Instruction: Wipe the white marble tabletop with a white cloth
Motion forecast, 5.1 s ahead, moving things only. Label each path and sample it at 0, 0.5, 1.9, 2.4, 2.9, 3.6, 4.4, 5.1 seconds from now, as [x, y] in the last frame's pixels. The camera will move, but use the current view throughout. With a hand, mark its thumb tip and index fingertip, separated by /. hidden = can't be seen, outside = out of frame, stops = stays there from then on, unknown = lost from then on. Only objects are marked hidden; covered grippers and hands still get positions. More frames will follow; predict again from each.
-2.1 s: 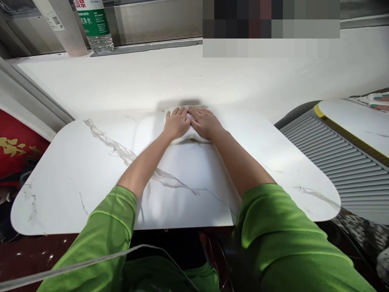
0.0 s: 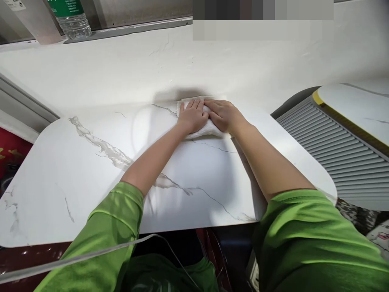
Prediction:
white folded cloth: [205, 118] [201, 114] [169, 143] [165, 118] [161, 131] [147, 204] [135, 128] [132, 140]
left hand: [203, 111]/[202, 101] [198, 109]/[199, 99] [166, 138]/[167, 124] [161, 113]/[164, 104] [158, 130]/[159, 117] [145, 201]/[149, 175] [132, 125]/[136, 114] [128, 137]/[132, 124]
right hand: [207, 111]/[198, 102] [203, 108]/[195, 100] [170, 138]/[164, 126] [165, 113]/[163, 104] [162, 129]/[160, 117] [146, 202]/[147, 176] [134, 125]/[134, 115] [132, 138]/[131, 125]

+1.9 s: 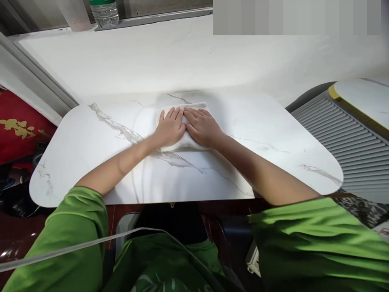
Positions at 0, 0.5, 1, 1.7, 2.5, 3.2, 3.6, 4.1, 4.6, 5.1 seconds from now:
white folded cloth: [184, 128] [179, 106] [176, 118] [164, 178] [151, 114] [148, 126] [138, 171] [131, 159] [126, 119] [126, 115]
left hand: [182, 123]/[182, 110] [176, 101]/[179, 92] [174, 116]/[175, 104] [164, 174]/[167, 154] [148, 111]/[152, 101] [145, 122]/[149, 110] [136, 168]/[138, 149] [127, 154]/[131, 140] [123, 114]/[127, 106] [122, 111]/[125, 102]
right hand: [186, 123]/[180, 112] [180, 101]/[178, 93] [178, 115]/[175, 105] [165, 176]/[164, 155] [151, 111]/[150, 102] [149, 122]/[148, 111] [138, 170]/[137, 151] [129, 158]/[128, 142] [124, 115]/[125, 107] [124, 112]/[124, 104]

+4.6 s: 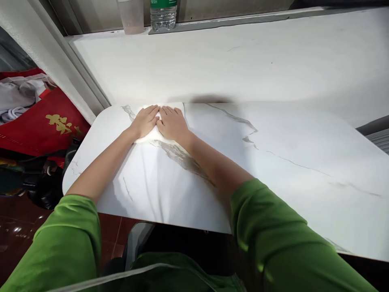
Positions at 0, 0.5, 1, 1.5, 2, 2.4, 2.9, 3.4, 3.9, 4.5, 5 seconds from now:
white folded cloth: [159, 122] [159, 119] [144, 163] [130, 183] [133, 128] [136, 116] [125, 140] [97, 184] [106, 144] [119, 121] [106, 152]
left hand: [157, 117]/[162, 108] [157, 114]/[159, 105] [141, 160]/[146, 143] [127, 177]/[133, 157] [131, 124]/[136, 114] [133, 112]/[138, 103] [122, 137]/[127, 125] [93, 180]/[101, 159] [104, 139]/[109, 127] [116, 116]/[121, 108] [104, 148]/[109, 134]
right hand: [160, 119]/[159, 110] [160, 115]/[159, 106] [142, 163]/[146, 144] [127, 182]/[131, 159] [133, 125]/[135, 115] [135, 113]/[136, 105] [123, 140]/[126, 125] [92, 185]/[97, 162] [105, 142]/[108, 128] [115, 116]/[118, 109] [106, 149]/[109, 134]

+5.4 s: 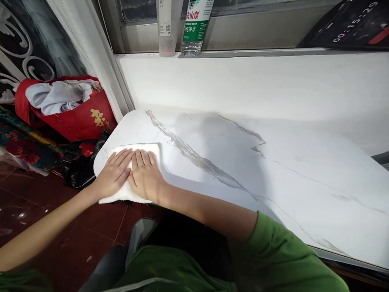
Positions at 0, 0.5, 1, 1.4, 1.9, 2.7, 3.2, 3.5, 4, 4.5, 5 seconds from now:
white folded cloth: [130, 173] [148, 140] [159, 120] [161, 124] [159, 160] [172, 142] [181, 121] [182, 120] [186, 149] [196, 186] [206, 155]
left hand: [128, 168]/[135, 153] [146, 137]/[150, 128] [157, 117]/[162, 109] [159, 120]/[162, 113] [158, 158]/[161, 144] [170, 138]/[173, 128] [179, 116]/[183, 109] [180, 116]/[184, 109] [185, 146]/[188, 133] [196, 181]/[203, 164] [204, 150]/[207, 138]
right hand: [128, 172]/[133, 154] [149, 138]/[148, 128] [160, 116]/[159, 111] [162, 121]/[161, 113] [160, 160]/[160, 145] [174, 140]/[173, 129] [183, 117]/[181, 110] [183, 117]/[183, 110] [189, 148]/[186, 135] [199, 187]/[194, 165] [209, 153]/[204, 139]

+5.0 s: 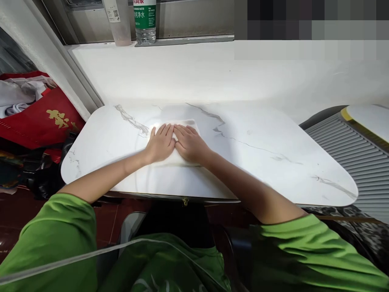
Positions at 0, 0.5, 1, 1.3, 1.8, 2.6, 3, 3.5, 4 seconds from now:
white folded cloth: [174, 143] [181, 118] [182, 112] [183, 118] [188, 144] [201, 159] [207, 127] [208, 115] [208, 111]
left hand: [172, 139]/[174, 127] [178, 113]/[181, 105] [180, 107]/[182, 100] [180, 113]/[183, 105] [186, 141]/[188, 129] [199, 155]/[200, 140] [207, 120]/[207, 115] [206, 109]/[210, 103] [205, 105]/[207, 100]
right hand: [176, 140]/[171, 129] [182, 115]/[179, 107] [184, 108]/[181, 102] [185, 114]/[182, 107] [191, 143]/[186, 130] [203, 157]/[195, 141] [208, 123]/[203, 116] [207, 108]/[205, 105] [210, 105]/[206, 101]

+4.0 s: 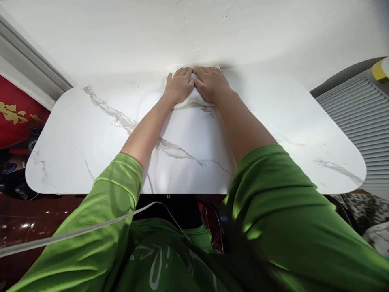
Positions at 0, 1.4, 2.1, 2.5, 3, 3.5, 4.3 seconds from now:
white folded cloth: [194, 87] [262, 148] [240, 84] [238, 83] [229, 118] [210, 153] [191, 93]
left hand: [190, 79]/[193, 71] [260, 141]/[257, 119] [241, 76]/[240, 65] [240, 75]/[239, 64] [230, 112]/[229, 96] [211, 149]/[211, 127] [189, 88]/[193, 77]
right hand: [195, 79]/[191, 74] [264, 142]/[248, 120] [249, 78]/[237, 68] [248, 76]/[237, 67] [234, 113]/[225, 97] [215, 150]/[206, 128] [193, 86]/[186, 76]

